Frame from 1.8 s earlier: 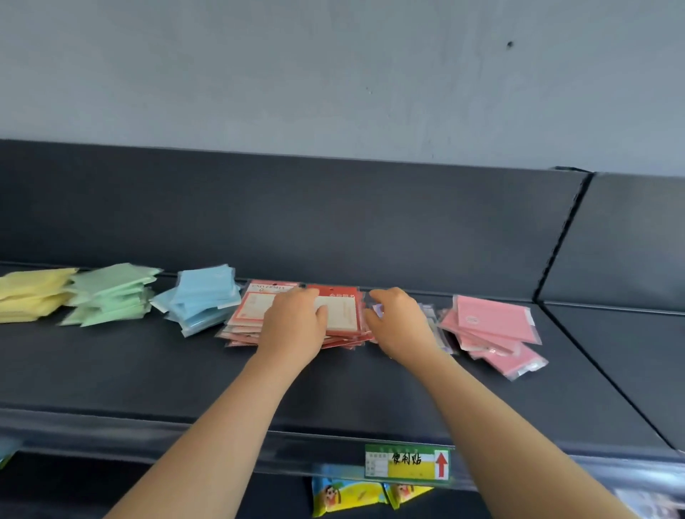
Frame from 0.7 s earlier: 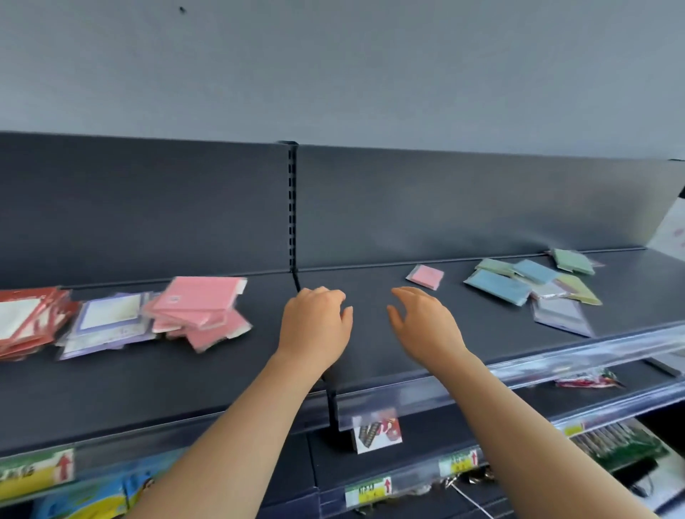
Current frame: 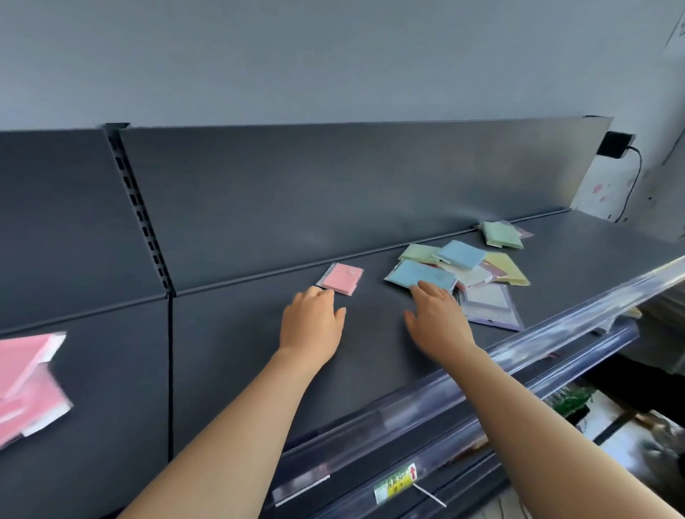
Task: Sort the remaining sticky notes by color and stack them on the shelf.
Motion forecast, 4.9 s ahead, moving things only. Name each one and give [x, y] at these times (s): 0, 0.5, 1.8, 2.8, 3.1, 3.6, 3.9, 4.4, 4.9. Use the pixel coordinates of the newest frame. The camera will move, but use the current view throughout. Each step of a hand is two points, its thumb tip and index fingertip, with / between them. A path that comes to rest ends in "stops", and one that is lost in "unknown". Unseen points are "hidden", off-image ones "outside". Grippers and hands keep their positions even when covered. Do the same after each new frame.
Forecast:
small pink sticky note pack: [341, 278] [339, 287] [243, 316] outside outside outside outside stops
blue sticky note pack: [421, 276] [389, 290] [313, 297] outside outside outside outside outside hidden
left hand: [339, 303]/[329, 298] [335, 298]/[335, 306] [230, 333]/[213, 321] outside outside outside outside outside outside
right hand: [407, 308]/[412, 297] [400, 304]/[394, 301] [336, 286]/[321, 278] outside outside [79, 285]/[74, 255] outside outside outside

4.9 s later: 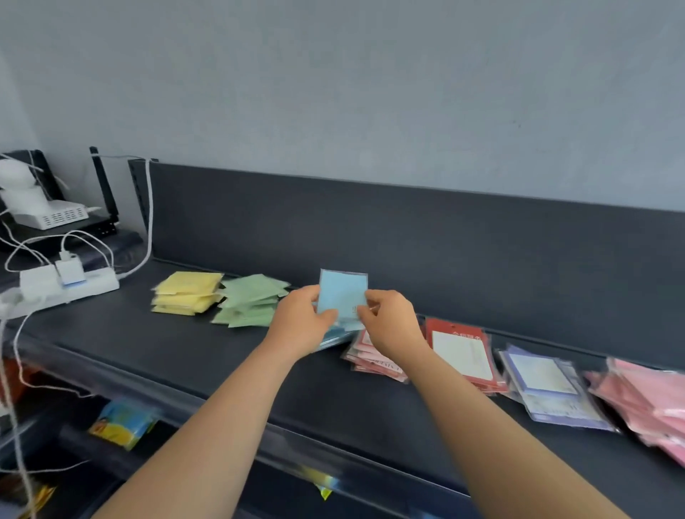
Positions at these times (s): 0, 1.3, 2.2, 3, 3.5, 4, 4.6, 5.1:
left hand: [334, 311]/[334, 295] [595, 376]/[587, 361] outside outside outside outside outside outside
right hand: [364, 309]/[372, 321] [665, 402]/[659, 413] outside outside outside outside outside outside

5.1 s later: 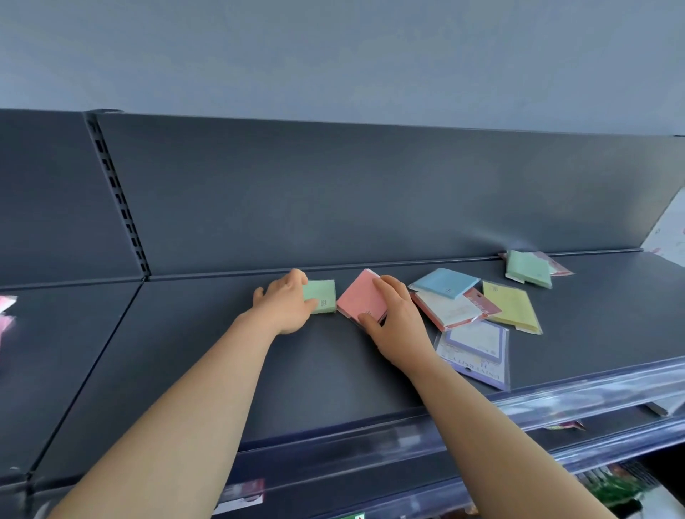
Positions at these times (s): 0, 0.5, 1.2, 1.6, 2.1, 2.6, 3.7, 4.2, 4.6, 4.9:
small green sticky note pack: [315, 296] [261, 308] outside outside outside outside outside outside outside outside
pink sticky note pack: [364, 297] [329, 290] [5, 302] outside outside outside stops
left hand: [314, 298]/[302, 285] [266, 306]/[245, 288] outside outside outside outside outside outside outside outside
right hand: [363, 312]/[376, 274] [344, 300]/[343, 260] [28, 306]/[57, 255] outside outside outside outside outside outside outside

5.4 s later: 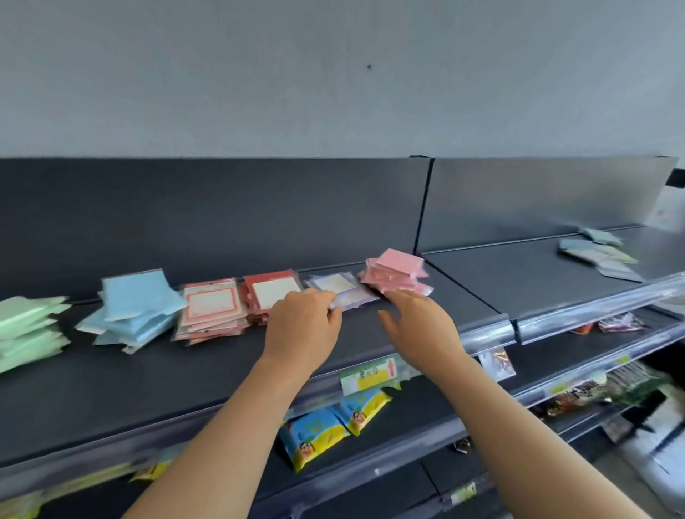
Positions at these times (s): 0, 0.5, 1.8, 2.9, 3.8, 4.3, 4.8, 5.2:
light blue sticky note pack: [577, 244] [577, 244] [588, 236] [554, 238] [555, 239] [530, 249] [517, 253] [516, 253]
red and white note pack: [590, 256] [590, 256] [599, 248] [572, 243] [571, 244] [550, 251] [538, 261] [539, 260]
purple and white note pack: [620, 272] [620, 272] [620, 272] [589, 274] [585, 277] [564, 286] stops
large yellow sticky note pack: [618, 254] [618, 254] [618, 254] [618, 254] [593, 259] [570, 273] stops
large green sticky note pack: [601, 237] [601, 237] [601, 237] [608, 233] [569, 247] [541, 254] stops
coral and white note pack: hidden hidden [621, 231] [621, 231] [608, 232] [589, 241] [577, 243] [577, 243]
small yellow sticky note pack: hidden hidden hidden [568, 248] [564, 249] [539, 252] [532, 254] [532, 254]
left hand: [337, 299]/[333, 301] [483, 289]/[473, 284] [541, 250]/[529, 251] [577, 248]/[556, 241] [573, 251]/[553, 242] [549, 257]/[523, 247] [509, 265]/[489, 260] [514, 264]/[492, 263]
right hand: [385, 305]/[387, 298] [525, 299]/[525, 297] [578, 253]/[572, 246] [591, 243]/[595, 233] [587, 243]/[585, 246] [563, 249]/[559, 254] [536, 264]/[523, 259] [530, 265]/[526, 258]

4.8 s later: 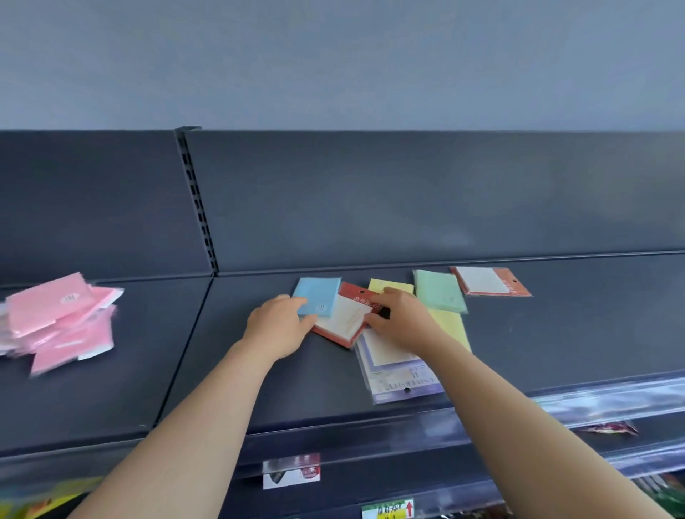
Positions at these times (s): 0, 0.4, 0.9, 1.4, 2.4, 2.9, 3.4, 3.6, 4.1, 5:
light blue sticky note pack: [316, 296] [319, 296] [295, 293] [257, 292] outside outside outside outside outside outside
red and white note pack: [347, 315] [350, 314] [327, 301] [312, 288] [51, 272] outside outside outside outside outside
left hand: [313, 312]/[303, 297] [326, 311]/[309, 302] [308, 314]/[276, 291] [237, 309]/[238, 269] outside outside outside outside outside outside
right hand: [367, 314]/[363, 301] [349, 316]/[362, 302] [338, 310]/[340, 273] [324, 303]/[328, 278] [56, 288]/[52, 265] outside outside outside outside outside

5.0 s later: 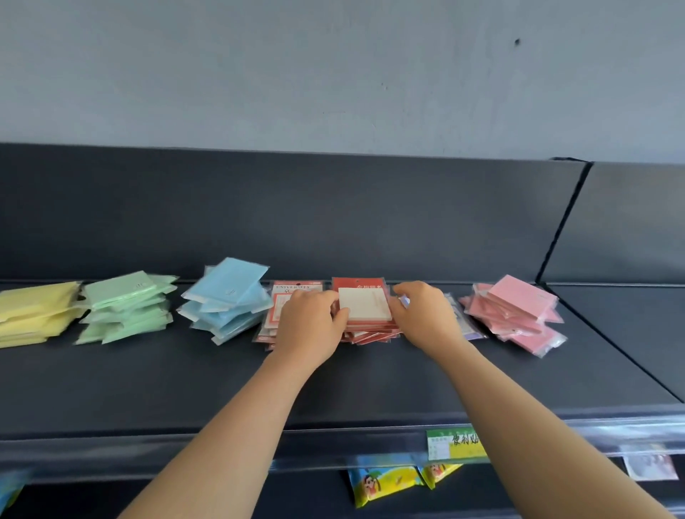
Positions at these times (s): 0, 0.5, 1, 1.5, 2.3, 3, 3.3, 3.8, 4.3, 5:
purple and white note pack: outside outside outside outside outside outside outside [649, 352] [491, 362] [447, 311]
large yellow sticky note pack: outside outside outside outside outside outside outside [656, 317] [545, 309] [495, 264]
left hand: [345, 301]/[341, 301] [455, 294]/[452, 285] [651, 327]/[632, 328] outside outside outside outside [621, 349]/[597, 339] [460, 354]/[435, 329] [425, 297]/[413, 291]
right hand: [399, 299]/[400, 313] [509, 308]/[498, 308] outside/[684, 318] outside outside outside outside [684, 319]/[652, 299] [571, 317]/[549, 295] [523, 266]/[505, 249]

